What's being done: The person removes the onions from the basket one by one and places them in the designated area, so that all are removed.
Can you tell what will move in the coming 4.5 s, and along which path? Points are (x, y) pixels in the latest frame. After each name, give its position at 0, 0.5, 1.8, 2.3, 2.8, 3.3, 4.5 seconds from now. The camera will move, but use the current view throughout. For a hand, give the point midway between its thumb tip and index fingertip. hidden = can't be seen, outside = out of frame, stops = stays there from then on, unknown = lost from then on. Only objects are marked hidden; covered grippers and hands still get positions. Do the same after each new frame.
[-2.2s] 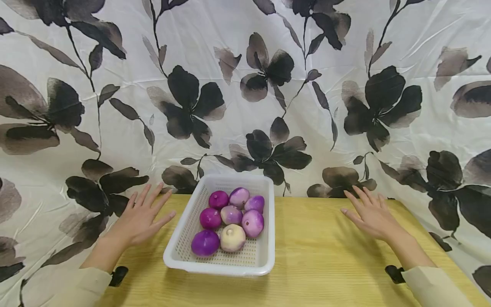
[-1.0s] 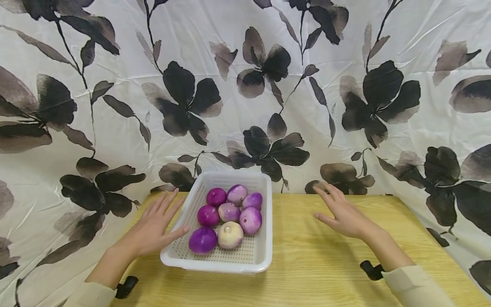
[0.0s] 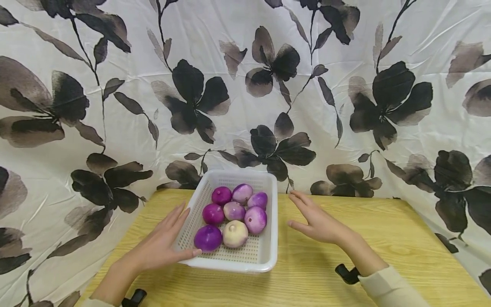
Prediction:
right hand: (280, 206) (265, 214) (226, 229) (225, 235) (223, 234) (221, 237) (224, 229)

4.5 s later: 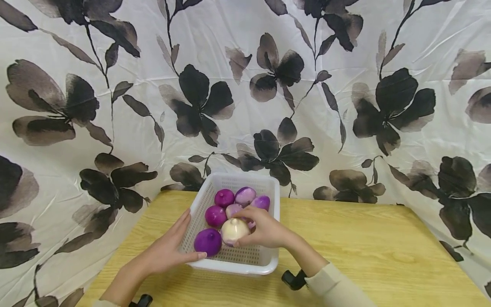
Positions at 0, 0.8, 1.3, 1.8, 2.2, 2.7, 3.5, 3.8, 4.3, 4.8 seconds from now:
cream-white onion with purple base: (235, 231) (264, 213) (281, 208) (289, 205) (294, 203) (297, 202) (298, 203) (298, 203) stops
right hand: (227, 230) (256, 211) (271, 208) (280, 203) (284, 202) (287, 200) (289, 201) (289, 201) (288, 202) (296, 203)

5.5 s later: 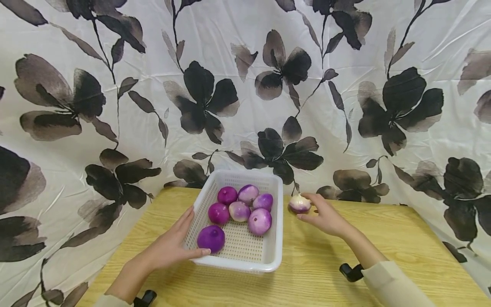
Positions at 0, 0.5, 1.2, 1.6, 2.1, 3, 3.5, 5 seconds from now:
light purple streaked onion: (259, 222) (259, 222) (259, 222) (257, 224) (244, 234) (235, 235) (240, 225) (287, 211)
right hand: (291, 204) (275, 208) (256, 213) (251, 225) (237, 233) (226, 233) (231, 222) (276, 209)

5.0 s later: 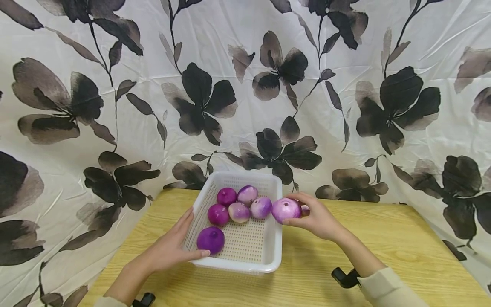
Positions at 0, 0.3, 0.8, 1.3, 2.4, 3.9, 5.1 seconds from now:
light purple streaked onion: (286, 211) (294, 214) (310, 211) (321, 208) (327, 204) stops
right hand: (276, 209) (284, 211) (300, 208) (312, 204) (319, 200) (322, 202) (306, 213)

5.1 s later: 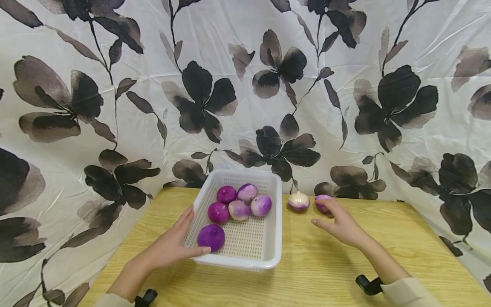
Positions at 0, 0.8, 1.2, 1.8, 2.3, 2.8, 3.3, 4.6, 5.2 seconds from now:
deep violet onion: (211, 237) (211, 237) (211, 237) (211, 237) (211, 237) (210, 238) (211, 242) (261, 218) (293, 211)
right hand: (305, 210) (262, 226) (252, 229) (227, 231) (213, 236) (206, 235) (203, 242) (251, 215) (282, 209)

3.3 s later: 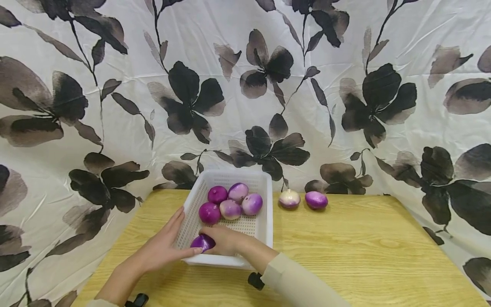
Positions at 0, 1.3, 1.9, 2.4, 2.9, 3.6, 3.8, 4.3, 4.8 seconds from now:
deep violet onion: (203, 244) (252, 217) (284, 209) (311, 201) (334, 197) (343, 200) stops
right hand: (194, 244) (242, 215) (272, 207) (301, 198) (322, 194) (335, 198) (336, 199) (338, 199) (333, 196)

